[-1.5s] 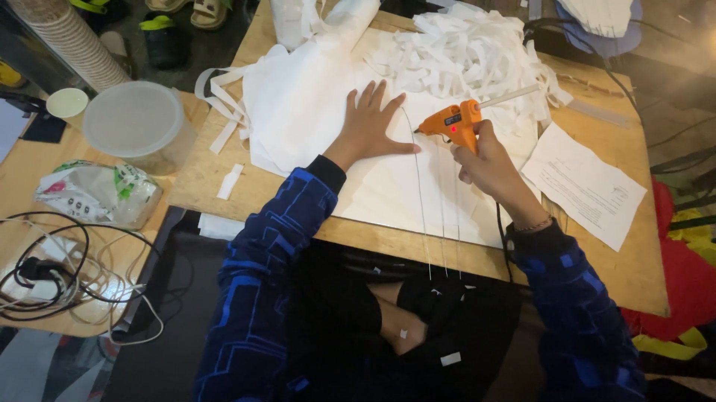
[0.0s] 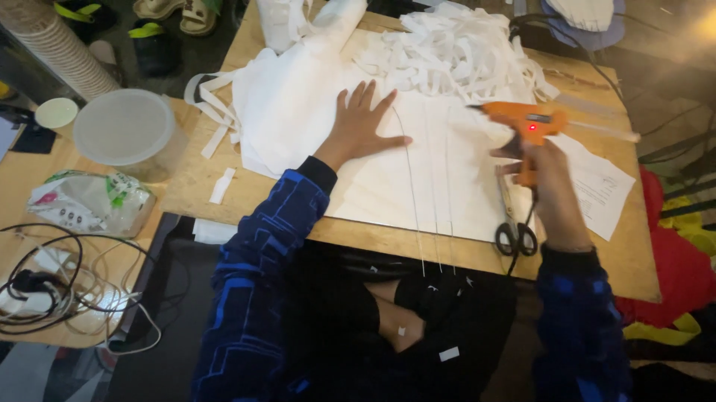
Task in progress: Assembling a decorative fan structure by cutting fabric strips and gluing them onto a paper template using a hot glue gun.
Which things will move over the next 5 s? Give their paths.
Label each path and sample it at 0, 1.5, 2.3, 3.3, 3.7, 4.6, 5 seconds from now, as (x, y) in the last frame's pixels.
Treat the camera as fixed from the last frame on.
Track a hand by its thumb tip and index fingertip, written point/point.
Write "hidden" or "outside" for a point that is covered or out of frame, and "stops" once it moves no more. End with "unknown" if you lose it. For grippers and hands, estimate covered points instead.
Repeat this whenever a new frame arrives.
orange hot glue gun: (528, 123) (585, 188) stops
white fabric strip: hidden hidden (402, 99) (413, 93) (418, 108) (421, 142) (416, 153)
left hand: (414, 143)/(396, 94) (398, 124)/(392, 93) (391, 122)/(397, 104) (383, 128)/(394, 108) (381, 132)/(389, 116) (376, 127)/(390, 118) (385, 130)/(390, 117)
right hand: (525, 136)/(516, 133) (585, 192)/(596, 208) (399, 87)/(409, 98) (423, 90)/(426, 82) (432, 110)/(439, 104) (427, 151)/(434, 147) (418, 165)/(425, 163)

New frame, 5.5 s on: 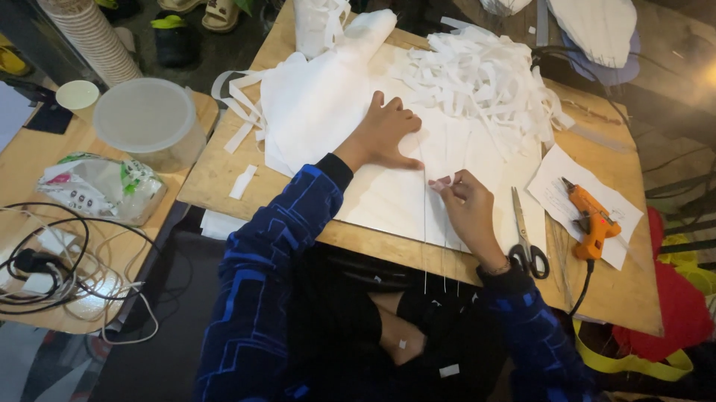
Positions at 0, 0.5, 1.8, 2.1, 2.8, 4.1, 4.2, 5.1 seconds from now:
left hand: (425, 169)/(413, 134) (415, 147)/(412, 133) (430, 188)/(419, 131) (425, 174)/(418, 132) (422, 174)/(420, 133) (432, 198)/(422, 129) (431, 198)/(422, 128) (433, 164)/(419, 127)

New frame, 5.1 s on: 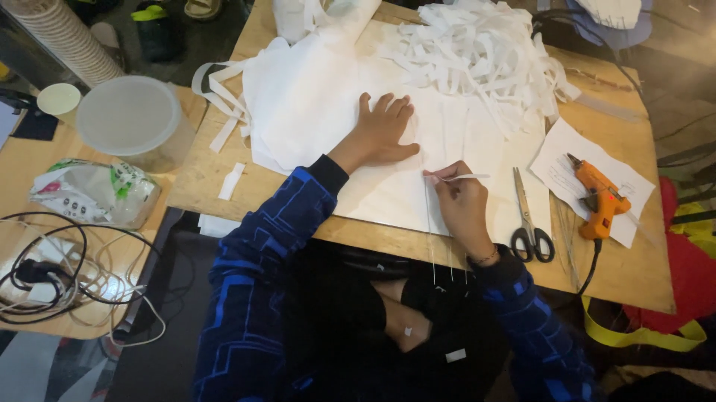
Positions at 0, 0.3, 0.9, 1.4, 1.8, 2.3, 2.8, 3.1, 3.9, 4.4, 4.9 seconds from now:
left hand: (425, 148)/(410, 109) (424, 151)/(410, 109) (425, 153)/(410, 111) (423, 153)/(409, 109) (423, 158)/(410, 108) (423, 163)/(410, 110) (420, 166)/(409, 110) (418, 163)/(409, 110) (402, 126)/(405, 113) (401, 128)/(406, 113) (417, 139)/(409, 113)
right hand: (434, 177)/(435, 177) (432, 182)/(433, 180) (427, 188)/(427, 185) (422, 192)/(426, 185) (424, 192)/(427, 178) (513, 138)/(501, 123) (437, 129)/(413, 122) (430, 135)/(411, 125) (427, 130)/(412, 123) (433, 162)/(413, 151) (435, 205)/(415, 186)

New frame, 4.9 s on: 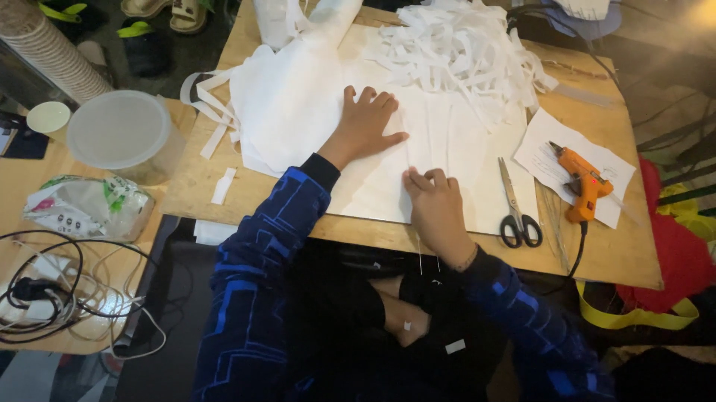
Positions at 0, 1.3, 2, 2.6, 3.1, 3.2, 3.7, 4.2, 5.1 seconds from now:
white fabric strip: (408, 171) (415, 176) (412, 178) (417, 182) stops
left hand: (404, 135)/(395, 110) (406, 130)/(397, 108) (409, 131)/(395, 112) (411, 141)/(395, 105) (415, 151)/(395, 104) (415, 153)/(396, 105) (414, 157)/(396, 105) stops
right hand: (425, 197)/(405, 180) (423, 188)/(423, 189) (414, 191)/(414, 189) (427, 197)/(420, 190) (428, 200)/(418, 192) (428, 201)/(419, 193) (431, 216)/(420, 205) (424, 212)/(419, 208) (429, 231)/(415, 213)

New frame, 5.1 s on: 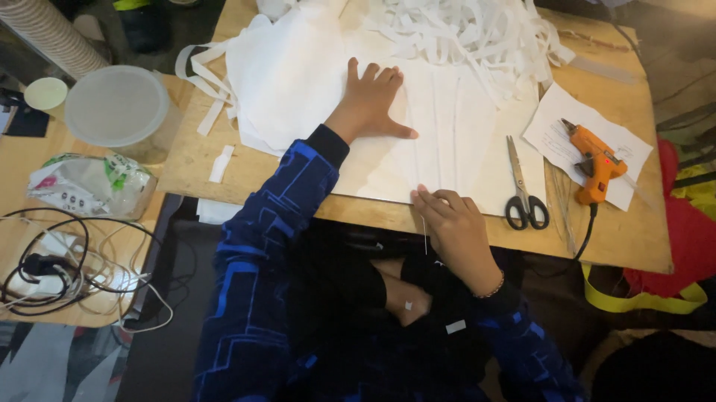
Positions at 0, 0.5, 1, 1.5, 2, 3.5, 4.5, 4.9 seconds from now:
orange hot glue gun: (599, 160) (599, 160) (599, 160) (599, 160) (599, 160) (581, 160) (630, 144) (616, 127)
white fabric strip: (417, 163) (422, 167) (423, 163) (421, 162) (424, 163) (400, 55) stops
left hand: (417, 138)/(399, 73) (384, 97)/(402, 77) (393, 140)/(411, 127) (390, 148)/(405, 134) (384, 135)/(406, 125) (416, 170)/(411, 100) stops
right hand: (428, 211)/(414, 193) (431, 214)/(414, 201) (430, 214)/(412, 203) (429, 214)/(411, 204) (433, 168)/(422, 160) (579, 112)/(591, 123) (637, 160)/(631, 153) (606, 159)/(606, 126)

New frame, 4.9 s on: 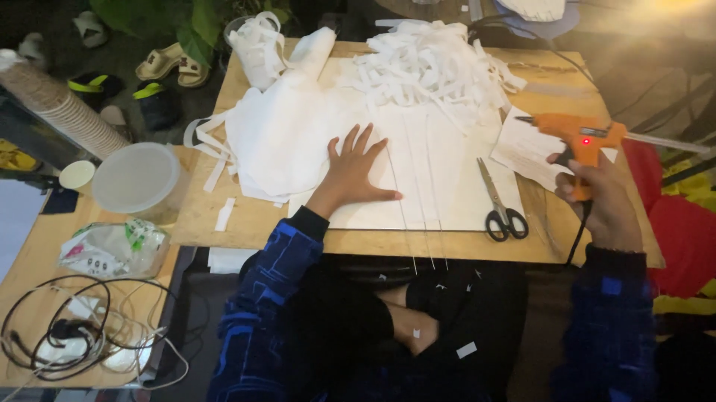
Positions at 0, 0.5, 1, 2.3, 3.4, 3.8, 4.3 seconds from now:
orange hot glue gun: (580, 136) (460, 130) (430, 132) (429, 133) (429, 136) stops
right hand: (570, 165)/(564, 137) (456, 156)/(469, 131) (433, 159)/(441, 134) (438, 162)/(445, 138) (439, 165)/(444, 140) stops

